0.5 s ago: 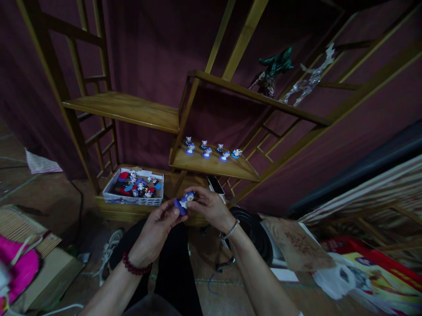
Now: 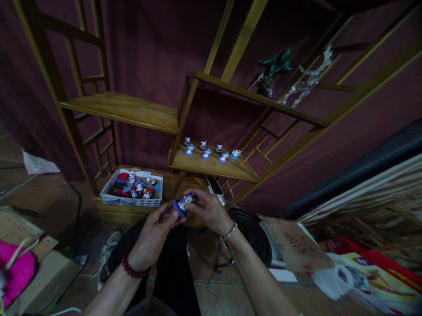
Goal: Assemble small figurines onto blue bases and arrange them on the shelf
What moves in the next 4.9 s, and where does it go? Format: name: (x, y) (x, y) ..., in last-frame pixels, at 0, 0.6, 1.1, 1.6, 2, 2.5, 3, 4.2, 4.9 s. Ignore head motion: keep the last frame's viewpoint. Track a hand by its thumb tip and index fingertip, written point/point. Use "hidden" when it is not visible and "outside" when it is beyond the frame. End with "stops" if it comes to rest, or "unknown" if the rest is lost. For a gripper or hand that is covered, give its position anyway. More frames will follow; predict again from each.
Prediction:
blue-hooded figurine on blue base: (183, 205) (183, 208) (183, 212) (175, 212) (169, 209) (165, 211) (166, 211) (166, 212) (162, 206)
left hand: (179, 211)/(181, 202) (179, 213)/(184, 207) (178, 215)/(185, 211) (170, 211)/(174, 211) (164, 208)/(169, 206) (161, 211)/(166, 208) (160, 212)/(164, 210) (160, 211)/(164, 210) (158, 208)/(161, 204)
right hand: (185, 206)/(183, 195) (187, 208)/(181, 199) (186, 212)/(179, 205) (177, 211)/(170, 207) (171, 210)/(163, 207) (167, 212)/(162, 204) (166, 212)/(163, 204) (165, 212)/(161, 208) (164, 211)/(161, 199)

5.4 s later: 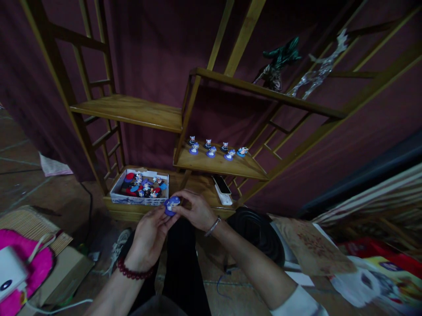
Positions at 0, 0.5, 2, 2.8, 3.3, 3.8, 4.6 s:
blue-hooded figurine on blue base: (172, 205) (177, 206) (178, 205) (179, 213) (182, 205) (181, 204) (186, 208)
left hand: (168, 208)/(170, 204) (173, 208)/(175, 204) (174, 206)/(177, 203) (176, 215)/(177, 213) (176, 207)/(179, 203) (176, 208)/(178, 202) (184, 211)/(184, 209)
right hand: (172, 207)/(171, 199) (177, 210)/(176, 200) (178, 208)/(177, 197) (178, 218)/(177, 208) (181, 210)/(179, 199) (181, 210)/(181, 199) (187, 210)/(186, 205)

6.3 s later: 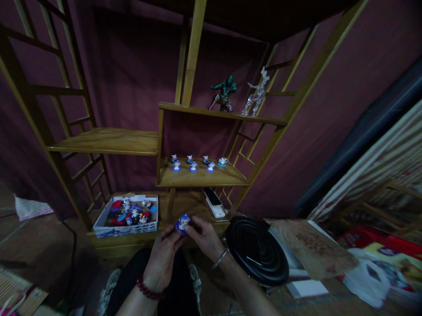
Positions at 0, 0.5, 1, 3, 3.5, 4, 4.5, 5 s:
blue-hooded figurine on blue base: (183, 224) (196, 217) (208, 213) (235, 179) (233, 176) (226, 174) (215, 174) (197, 181)
left hand: (184, 231)/(180, 226) (198, 224)/(197, 219) (211, 221)/(210, 215) (236, 190)/(238, 184) (233, 187)/(235, 181) (226, 185)/(228, 179) (213, 176)/(216, 178) (196, 180)/(198, 179)
right hand: (185, 226)/(182, 224) (197, 220)/(194, 221) (208, 224)/(205, 217) (233, 186)/(232, 182) (231, 182)/(230, 179) (223, 180)/(224, 178) (214, 181)/(213, 178) (198, 187)/(198, 184)

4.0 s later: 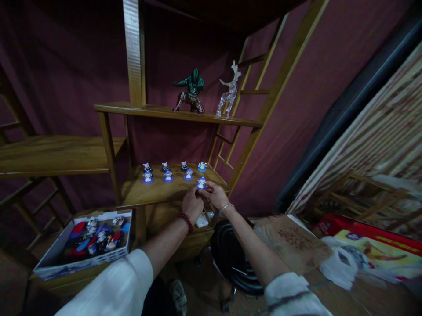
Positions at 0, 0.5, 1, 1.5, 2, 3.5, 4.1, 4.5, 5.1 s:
blue-hooded figurine on blue base: (201, 183) (188, 186) (166, 196) (148, 221) (146, 231) (152, 235) (152, 238) (157, 239) (158, 239)
left hand: (201, 197)/(203, 190) (186, 188)/(188, 191) (164, 196)/(166, 194) (145, 216)/(145, 214) (142, 229)/(141, 226) (150, 234)/(149, 232) (150, 236)/(147, 233) (154, 235)/(154, 233) (154, 238)/(153, 237)
right hand: (199, 191)/(200, 188) (186, 195)/(186, 190) (166, 205)/(167, 200) (156, 186)/(156, 180) (146, 178)/(146, 167) (166, 176)/(168, 175) (164, 177)/(165, 173) (179, 170)/(183, 162) (187, 176)/(191, 169)

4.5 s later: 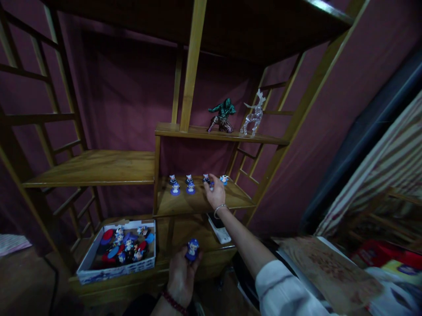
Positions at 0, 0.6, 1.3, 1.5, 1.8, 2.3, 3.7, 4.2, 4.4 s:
blue-hooded figurine on blue base: (193, 251) (194, 252) (196, 255) (196, 255) (196, 255) (197, 256) (197, 266) (191, 266) (188, 262)
left hand: (189, 247)/(190, 245) (190, 250)/(190, 249) (191, 252)/(190, 248) (191, 251)/(190, 249) (192, 252)/(190, 250) (193, 252)/(192, 251) (191, 261)/(190, 260) (187, 258)/(187, 258) (182, 258)/(181, 256)
right hand: (206, 183)/(209, 176) (211, 189)/(214, 183) (210, 188)/(212, 185) (209, 189)/(210, 185) (208, 189)/(209, 185) (207, 189)/(210, 185) (190, 192)/(188, 186) (181, 176)/(176, 172) (177, 175)/(172, 171)

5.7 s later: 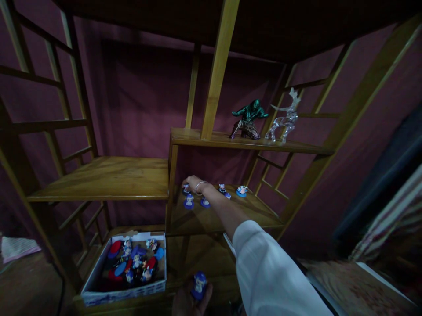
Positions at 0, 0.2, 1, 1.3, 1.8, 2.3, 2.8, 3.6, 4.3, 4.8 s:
blue-hooded figurine on blue base: (199, 285) (199, 286) (206, 295) (207, 303) (205, 303) (203, 303) (206, 301) (217, 312) (214, 314) (217, 315)
left hand: (193, 276)/(192, 275) (191, 276)/(190, 272) (200, 291)/(198, 286) (200, 296)/(199, 293) (198, 295)/(197, 294) (196, 295)/(194, 293) (200, 295)/(198, 291) (211, 299)/(209, 290) (210, 303)/(208, 297) (209, 306)/(206, 301)
right hand: (187, 191)/(182, 190) (187, 191)/(182, 190) (189, 192)/(184, 188) (190, 207)/(183, 197) (188, 205)/(183, 199) (185, 204)/(180, 199) (186, 203)/(180, 192) (204, 207)/(207, 191) (200, 206)/(201, 194) (211, 203)/(214, 196)

